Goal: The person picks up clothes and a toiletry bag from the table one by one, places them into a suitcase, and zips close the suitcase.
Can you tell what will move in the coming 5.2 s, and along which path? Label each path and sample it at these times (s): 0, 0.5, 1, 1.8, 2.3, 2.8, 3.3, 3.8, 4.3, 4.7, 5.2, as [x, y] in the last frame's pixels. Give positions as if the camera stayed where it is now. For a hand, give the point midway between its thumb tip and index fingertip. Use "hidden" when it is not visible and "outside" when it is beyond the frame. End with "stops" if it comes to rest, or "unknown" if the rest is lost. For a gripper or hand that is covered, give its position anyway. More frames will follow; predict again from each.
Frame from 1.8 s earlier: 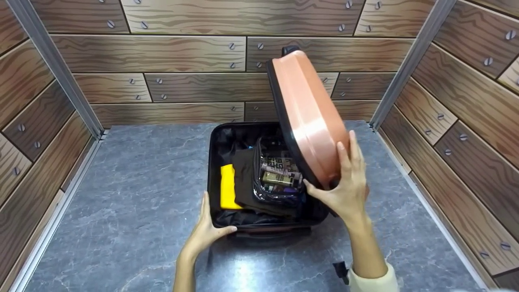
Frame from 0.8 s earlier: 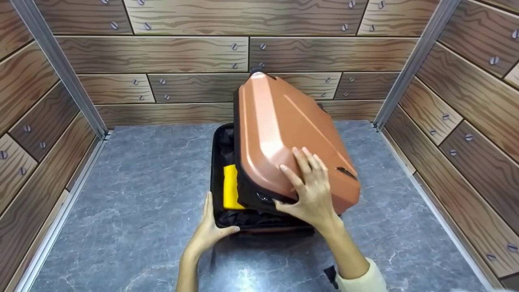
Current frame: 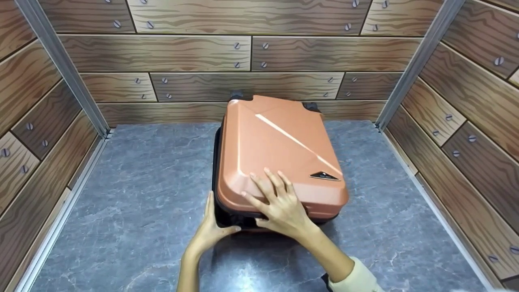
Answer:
left hand: [233, 210] [234, 210] [233, 210] [230, 209] [264, 205] [290, 213] [290, 213] [289, 213] [304, 211] [316, 211] [323, 206]
right hand: [256, 209] [250, 219] [247, 220] [262, 209] [339, 178] [342, 191] [342, 200] [343, 201] [344, 202] stops

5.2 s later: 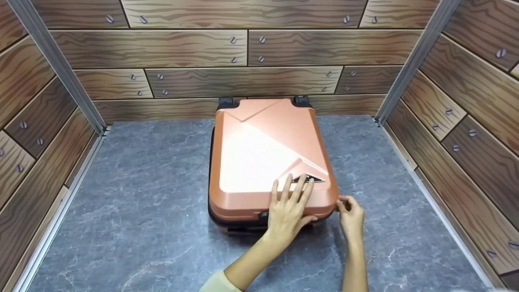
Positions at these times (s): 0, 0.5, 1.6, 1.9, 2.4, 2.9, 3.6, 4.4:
left hand: [320, 203] [320, 203] [306, 199] [269, 195] [262, 197] [262, 198] [278, 196] [291, 189]
right hand: [343, 202] [342, 208] [341, 218] [341, 217] [341, 214] [342, 212] [347, 193] [349, 180]

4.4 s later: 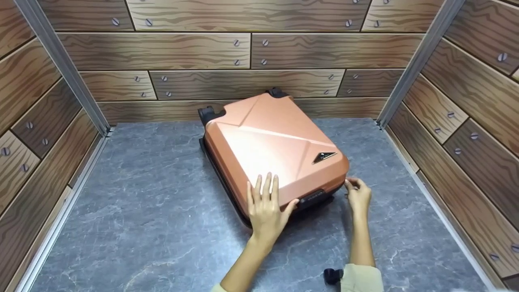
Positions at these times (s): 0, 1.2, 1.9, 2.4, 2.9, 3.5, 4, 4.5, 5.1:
right hand: [351, 182] [352, 188] [348, 195] [334, 206] [331, 209] [327, 211] [318, 216] [312, 218] [310, 218]

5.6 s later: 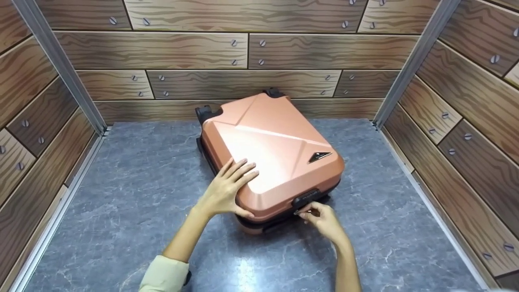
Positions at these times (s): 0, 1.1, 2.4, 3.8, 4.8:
rose-gold hard-shell suitcase: [268, 157] [263, 159] [252, 155] [244, 158] [246, 157]
left hand: [264, 197] [279, 204] [275, 182] [272, 182] [296, 185]
right hand: [306, 216] [317, 208] [323, 185] [319, 179] [320, 177]

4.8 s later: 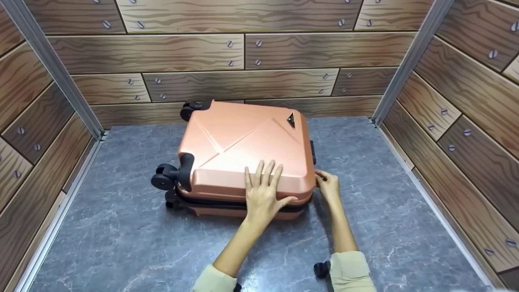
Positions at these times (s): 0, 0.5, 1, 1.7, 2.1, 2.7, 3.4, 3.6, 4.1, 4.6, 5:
right hand: [320, 176] [321, 176] [321, 179] [321, 180] [321, 185] [321, 191] [322, 195] [322, 197] [321, 206] [320, 209] [317, 213]

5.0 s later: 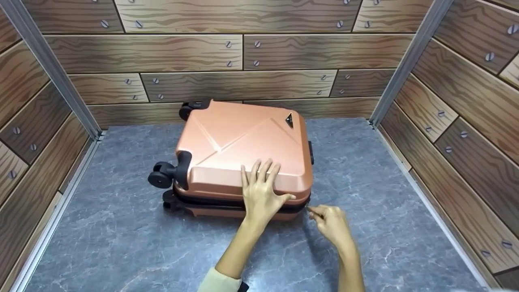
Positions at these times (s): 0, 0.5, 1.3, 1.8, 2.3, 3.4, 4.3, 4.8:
rose-gold hard-shell suitcase: [242, 160] [243, 160] [242, 160] [246, 160] [251, 155] stops
left hand: [295, 185] [295, 184] [238, 179] [243, 178] [257, 172] [260, 171] [312, 165] [312, 165]
right hand: [315, 214] [312, 215] [310, 216] [316, 208] [323, 194] [324, 200] stops

